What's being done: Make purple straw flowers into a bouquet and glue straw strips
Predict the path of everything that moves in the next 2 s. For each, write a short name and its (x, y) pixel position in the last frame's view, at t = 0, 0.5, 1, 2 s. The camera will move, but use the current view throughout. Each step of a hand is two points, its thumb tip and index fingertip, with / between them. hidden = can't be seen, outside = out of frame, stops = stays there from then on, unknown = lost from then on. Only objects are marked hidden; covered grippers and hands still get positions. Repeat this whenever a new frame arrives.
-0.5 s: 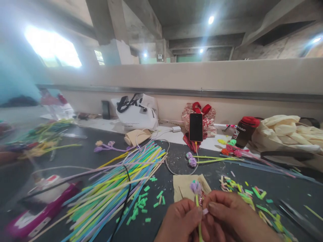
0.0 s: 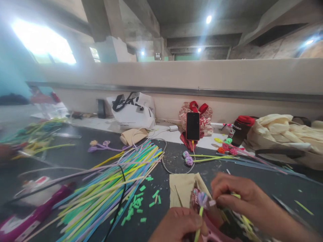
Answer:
purple straw flower with yellow-green stem: (201, 210) (207, 221) (210, 231) (211, 231)
short lilac straw strip: (212, 203) (210, 209) (210, 218) (211, 222)
left hand: (205, 220)/(205, 236) (201, 233)/outside outside outside
right hand: (215, 199)/(217, 208) (212, 208)/(214, 209) (218, 224)/(213, 221) (214, 225)/(217, 223)

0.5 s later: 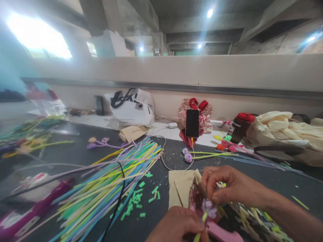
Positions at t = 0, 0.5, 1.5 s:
purple straw flower with yellow-green stem: (205, 216) (209, 225) (209, 225)
short lilac straw strip: (208, 204) (209, 213) (210, 217)
left hand: (199, 227)/outside (203, 241)/outside (205, 240)/outside
right hand: (211, 203)/(213, 204) (216, 219)/(211, 216) (212, 219)/(216, 217)

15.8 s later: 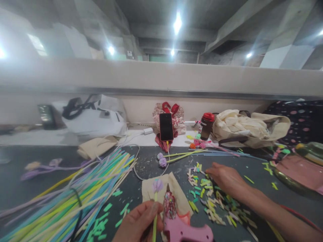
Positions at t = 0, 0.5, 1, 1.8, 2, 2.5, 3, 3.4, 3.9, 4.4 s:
purple straw flower with yellow-green stem: hidden hidden (156, 198) (156, 211) (156, 206) (152, 201) (155, 203) (153, 202) (153, 202) (156, 206)
right hand: (213, 173)/(208, 177) (203, 171)/(202, 175) (197, 168)/(195, 170) (175, 217)/(173, 227) (171, 214)/(170, 222) (160, 210)/(163, 213) (162, 204)/(164, 212) (162, 205)/(167, 212) (164, 206)/(165, 211) (168, 210)/(167, 218)

